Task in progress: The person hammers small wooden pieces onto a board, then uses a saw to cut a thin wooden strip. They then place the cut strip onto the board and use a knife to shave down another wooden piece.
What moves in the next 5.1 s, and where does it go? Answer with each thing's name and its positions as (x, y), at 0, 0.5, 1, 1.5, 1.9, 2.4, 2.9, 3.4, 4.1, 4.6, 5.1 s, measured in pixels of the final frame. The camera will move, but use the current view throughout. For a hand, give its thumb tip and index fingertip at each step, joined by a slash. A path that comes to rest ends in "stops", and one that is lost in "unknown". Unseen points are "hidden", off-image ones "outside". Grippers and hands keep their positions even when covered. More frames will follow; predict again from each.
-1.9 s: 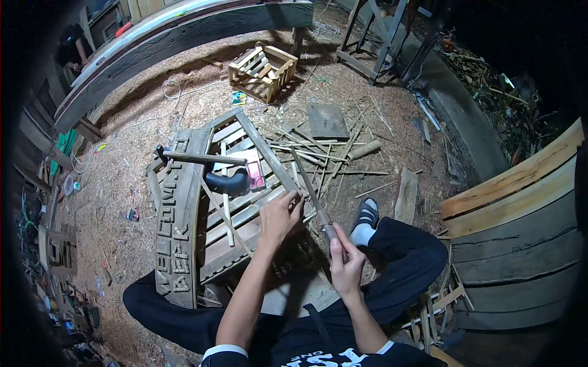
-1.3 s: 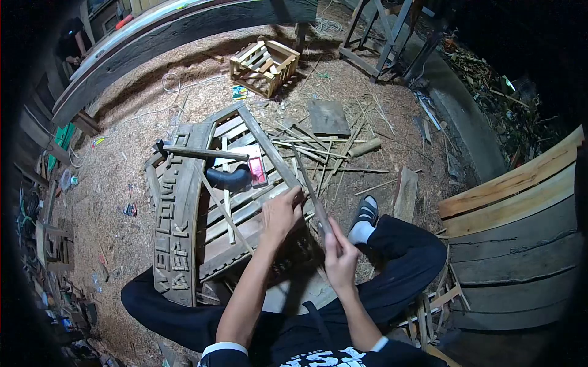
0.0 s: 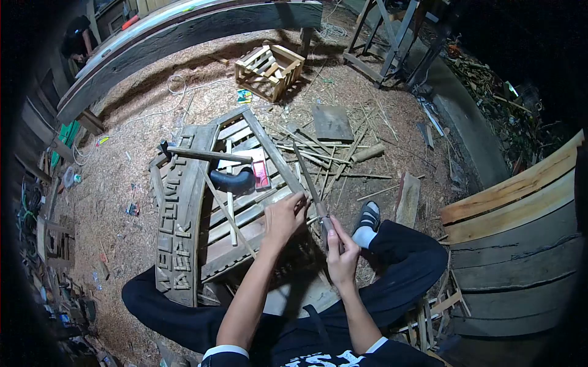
narrow hand saw with brown handle: (319, 204) (324, 222) (319, 207) (317, 203) (324, 220) (320, 198) (315, 200) (321, 214) (317, 208) (321, 216) (324, 214)
right hand: (332, 230)/(333, 216) (336, 250)/(337, 236) (329, 235)/(330, 221) (328, 228)/(330, 215) (336, 247)/(337, 233) (331, 223)/(333, 209) (325, 223)/(327, 210) (332, 244)/(332, 231) (327, 234)/(328, 221) (331, 243)/(334, 228) (339, 247)/(340, 230)

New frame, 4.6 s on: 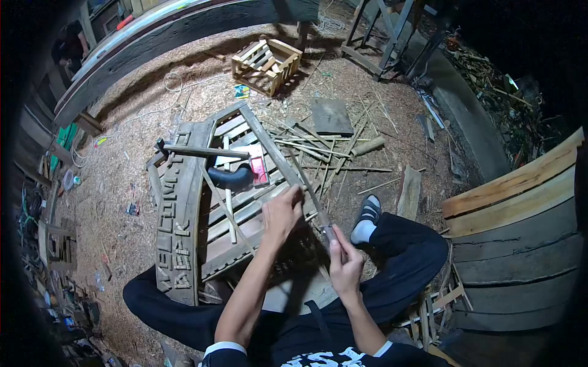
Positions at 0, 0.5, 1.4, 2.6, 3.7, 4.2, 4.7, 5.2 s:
narrow hand saw with brown handle: (321, 212) (324, 210) (317, 204) (321, 213) (314, 201) (331, 209) (312, 191) (328, 234)
right hand: (332, 239)/(334, 223) (339, 243)/(340, 226) (329, 236)/(330, 223) (333, 240)/(334, 226) (327, 230)/(328, 216) (347, 252)/(348, 235) (326, 214)/(327, 202) (344, 265)/(347, 250)

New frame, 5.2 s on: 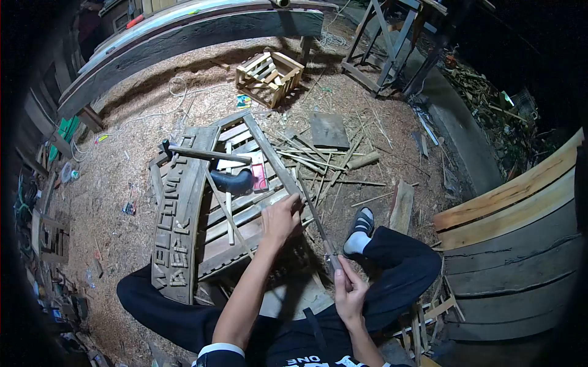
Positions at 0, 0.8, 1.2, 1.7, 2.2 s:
narrow hand saw with brown handle: (323, 238) (309, 198) (322, 233) (314, 203) (315, 212)
right hand: (338, 268)/(340, 254) (319, 223)/(320, 212) (334, 261)/(337, 248) (327, 231)/(329, 217) (323, 236)/(326, 223)

